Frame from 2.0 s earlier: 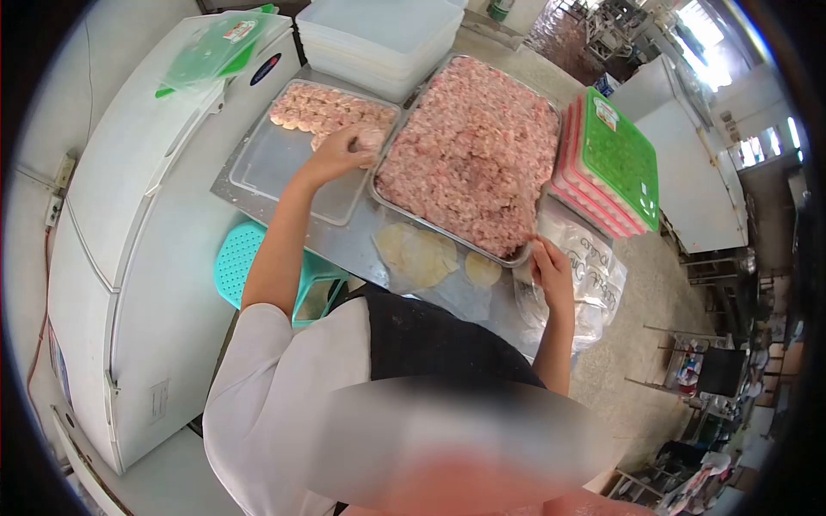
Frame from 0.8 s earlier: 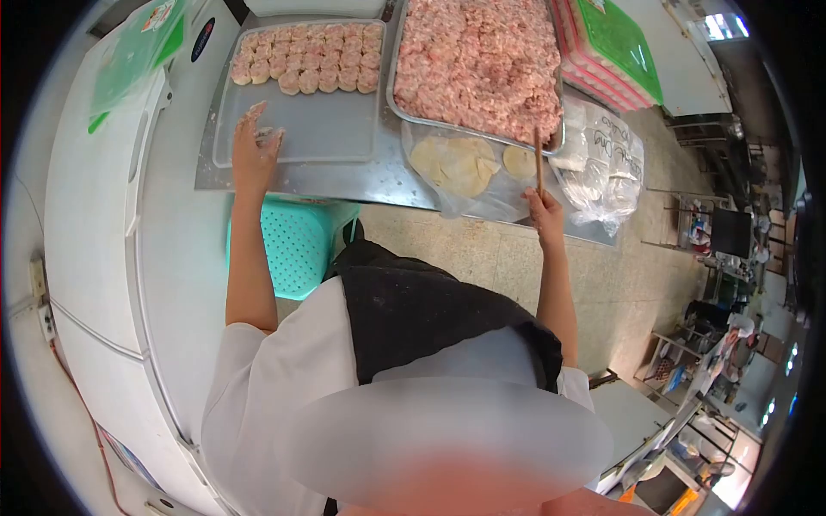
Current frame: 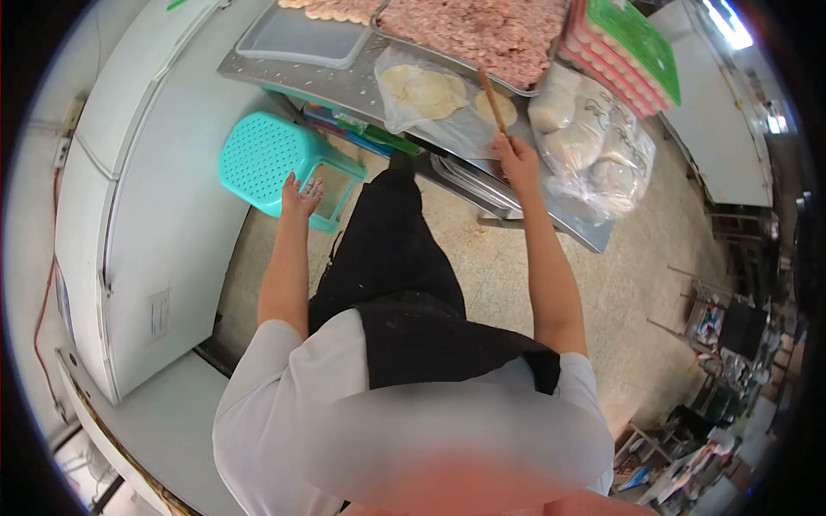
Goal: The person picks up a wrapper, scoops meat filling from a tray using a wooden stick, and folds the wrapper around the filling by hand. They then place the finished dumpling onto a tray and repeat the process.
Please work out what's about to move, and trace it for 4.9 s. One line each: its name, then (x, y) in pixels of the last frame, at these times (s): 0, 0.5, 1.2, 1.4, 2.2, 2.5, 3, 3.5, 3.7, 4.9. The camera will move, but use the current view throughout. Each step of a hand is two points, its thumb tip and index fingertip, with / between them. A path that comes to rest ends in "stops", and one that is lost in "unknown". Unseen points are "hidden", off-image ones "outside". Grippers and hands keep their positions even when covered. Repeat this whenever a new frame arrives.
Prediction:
wooden stick: (493, 103) (500, 111) (497, 116) (495, 115) (524, 93) (529, 87) (524, 88) (532, 94) (524, 87) (494, 33)
turquoise plastic stool: (274, 161) (271, 163) (322, 221) (326, 212) hidden hidden hidden hidden hidden hidden
left hand: (291, 171)/(299, 178) (271, 190)/(286, 184) (282, 206)/(250, 205) (298, 203)/(267, 197) (278, 153)/(275, 143) (263, 159)/(265, 150) (265, 195)/(266, 190) (370, 69)/(378, 65) (420, 89)/(425, 82) (410, 35)/(423, 41)
right hand: (496, 137)/(492, 148) (500, 143)/(497, 155) (498, 145)/(499, 156) (496, 146)/(498, 157) (508, 118)/(497, 125) (508, 111)/(497, 120) (503, 113)/(496, 122) (504, 118)/(499, 126) (502, 114)/(496, 119) (512, 49)/(516, 50)

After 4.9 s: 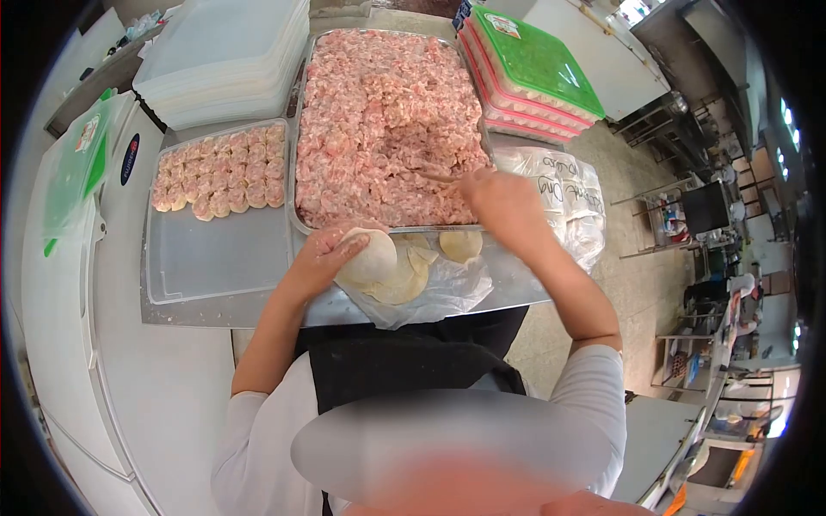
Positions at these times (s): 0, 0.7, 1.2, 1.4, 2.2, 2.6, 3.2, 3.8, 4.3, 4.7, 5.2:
wooden stick: (445, 178) (449, 166) (436, 184) (462, 155) (412, 185) (459, 189) (436, 173) (443, 172) (440, 196) (441, 184) (465, 154)
round dumpling wrapper: (368, 257) (368, 278) (321, 201) (336, 180) (369, 147) (395, 178) (383, 153) (379, 159) (383, 181) (377, 177) (232, 183)
left hand: (365, 239)/(378, 233) (366, 260)/(379, 252) (295, 189)/(308, 174) (305, 167)/(323, 153) (318, 119)/(361, 111) (415, 186)/(409, 131) (399, 183)/(387, 149) (401, 188)/(384, 151) (403, 206)/(402, 170) (395, 202)/(388, 157) (250, 206)/(240, 167)
right hand: (476, 193)/(480, 192) (478, 172)/(487, 175) (456, 196)/(458, 200) (485, 168)/(485, 177) (466, 219)/(463, 196) (500, 218)/(499, 224) (470, 206)/(470, 193) (494, 204)/(494, 188) (481, 218)/(477, 201) (498, 215)/(497, 198) (466, 183)/(453, 181)

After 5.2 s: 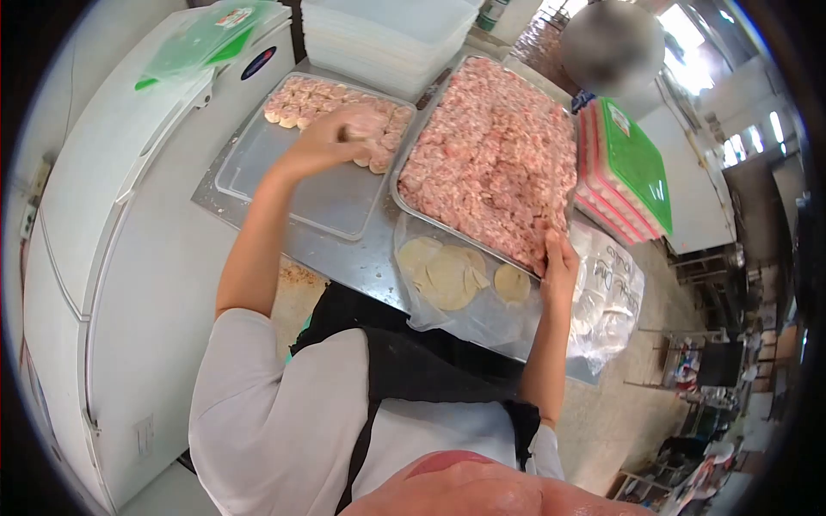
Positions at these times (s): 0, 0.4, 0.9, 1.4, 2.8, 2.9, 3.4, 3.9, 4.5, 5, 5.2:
wooden stick: (555, 206) (573, 194) (547, 195) (525, 229) (507, 226) (510, 234) (513, 227) (514, 225) (514, 216) (539, 213) (509, 215)
round dumpling wrapper: (365, 125) (288, 133) (296, 137) stops
round dumpling wrapper: hidden hidden hidden hidden hidden hidden (466, 265) (464, 252) (466, 258) (460, 223) (440, 192)
left hand: (372, 151)/(376, 117) (290, 146)/(280, 111) (298, 148)/(296, 113) (443, 287)/(457, 271) (479, 289)/(479, 281) (481, 287)/(479, 280) (465, 256)/(466, 252) (452, 255)/(452, 247) (459, 273)/(456, 263) (462, 194)/(468, 196) (445, 169)/(456, 165)
right hand: (547, 230)/(535, 224) (563, 235)/(552, 225) (569, 211)/(569, 205) (545, 249)/(547, 250) (516, 241)/(524, 244) (523, 248)/(528, 246) (526, 249)/(528, 250) (522, 237)/(525, 238) (520, 238)/(522, 242) (547, 223)/(552, 221) (521, 228)/(526, 233)

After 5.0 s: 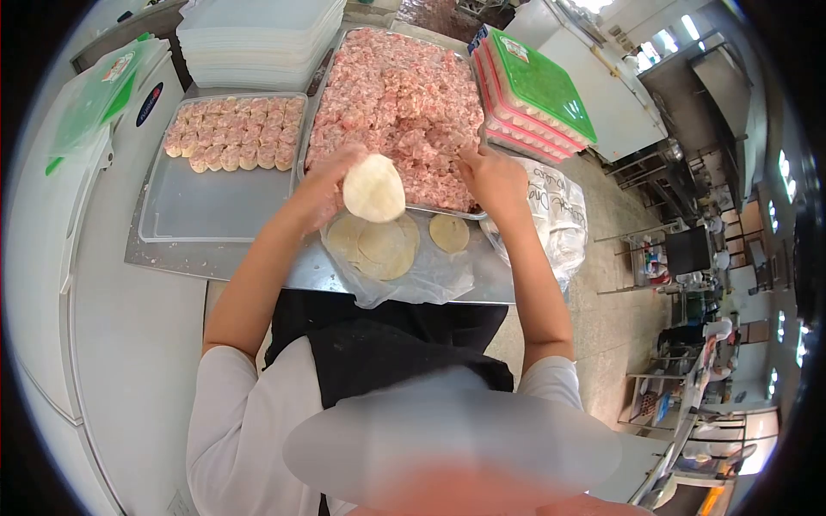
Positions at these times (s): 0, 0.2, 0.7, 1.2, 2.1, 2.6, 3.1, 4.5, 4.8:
wooden stick: (452, 156) (423, 167) (461, 141) (435, 131) (437, 115) (427, 179) (466, 159) (418, 160) (455, 137)
round dumpling wrapper: (373, 188) (344, 165) (383, 132) (380, 123) (368, 113) (394, 165) (377, 144) (336, 137) (186, 162)
left hand: (366, 160)/(374, 161) (342, 142)/(353, 134) (372, 111)/(380, 104) (345, 90)/(384, 90) (353, 91)/(370, 88) (405, 189)/(408, 161) (398, 168)/(397, 120) (344, 158)/(338, 128) (190, 174)/(182, 153)
right hand: (462, 163)/(467, 159) (438, 176)/(445, 179) (468, 163)/(466, 181) (468, 170)/(472, 158) (470, 153)/(472, 143) (460, 205)/(455, 187) (502, 190)/(501, 186) (444, 187)/(444, 167) (461, 176)/(449, 169)

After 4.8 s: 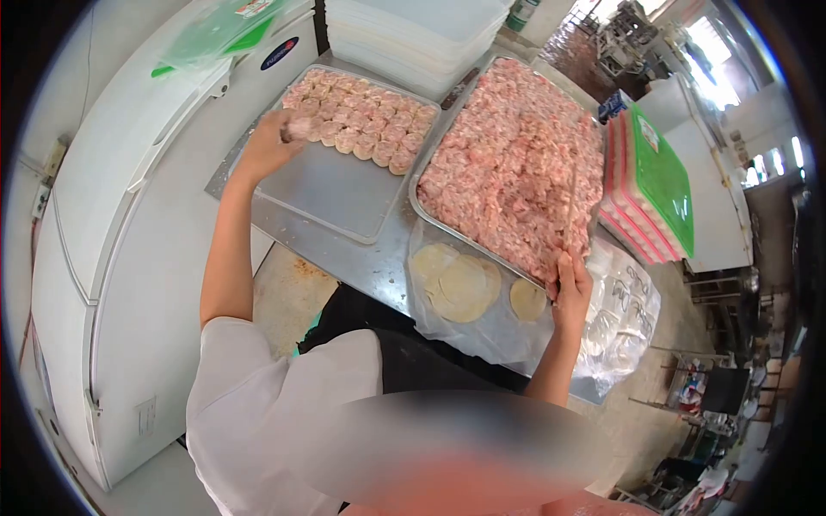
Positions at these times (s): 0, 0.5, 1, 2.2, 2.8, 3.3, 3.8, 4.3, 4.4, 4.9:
wooden stick: (572, 213) (567, 214) (567, 191) (565, 224) (553, 233) (562, 212) (547, 215) (562, 262) (550, 246) (531, 221)
round dumpling wrapper: hidden hidden hidden (468, 292) (482, 263) (515, 185) (502, 163) (527, 205) (520, 209) (504, 185)
left hand: (301, 141)/(299, 116) (301, 131)/(298, 93) (426, 271)/(448, 254) (458, 295)/(466, 286) (486, 242)/(492, 246) (502, 159)/(518, 157) (471, 113)/(517, 133) (532, 227)/(561, 162) (523, 249)/(557, 200) (510, 223)/(507, 179)
right hand: (563, 254)/(555, 241) (561, 255)/(560, 239) (595, 202)/(599, 205) (581, 235)/(583, 241) (563, 242)/(571, 252) (569, 240)/(558, 241) (570, 256)/(576, 245) (590, 285)/(572, 280) (572, 299)/(563, 291) (547, 262)/(552, 246)

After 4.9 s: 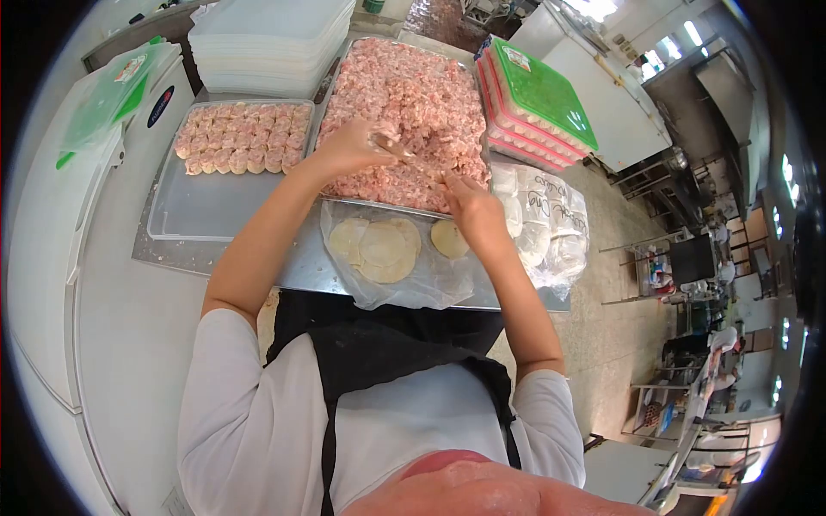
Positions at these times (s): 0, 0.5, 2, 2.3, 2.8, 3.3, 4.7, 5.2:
wooden stick: (419, 164) (420, 168) (436, 140) (444, 145) (437, 158) (432, 161) (451, 165) (438, 150)
round dumpling wrapper: (382, 142) (382, 153) (211, 135) (176, 165) stops
round dumpling wrapper: hidden hidden hidden hidden hidden (391, 241) (395, 175) (392, 140)
left hand: (398, 170)/(385, 137) (394, 177)/(397, 151) (225, 148)/(216, 127) (179, 171)/(169, 149) (169, 174)/(167, 155) (379, 254)/(387, 238) (389, 159)/(400, 157) (349, 107)/(388, 101)
right hand: (448, 193)/(447, 178) (458, 194)/(453, 184) (454, 180)/(443, 173) (457, 185)/(448, 178) (456, 188)/(450, 180) (449, 172)/(453, 175) (464, 172)/(456, 193) (471, 188)/(476, 176)

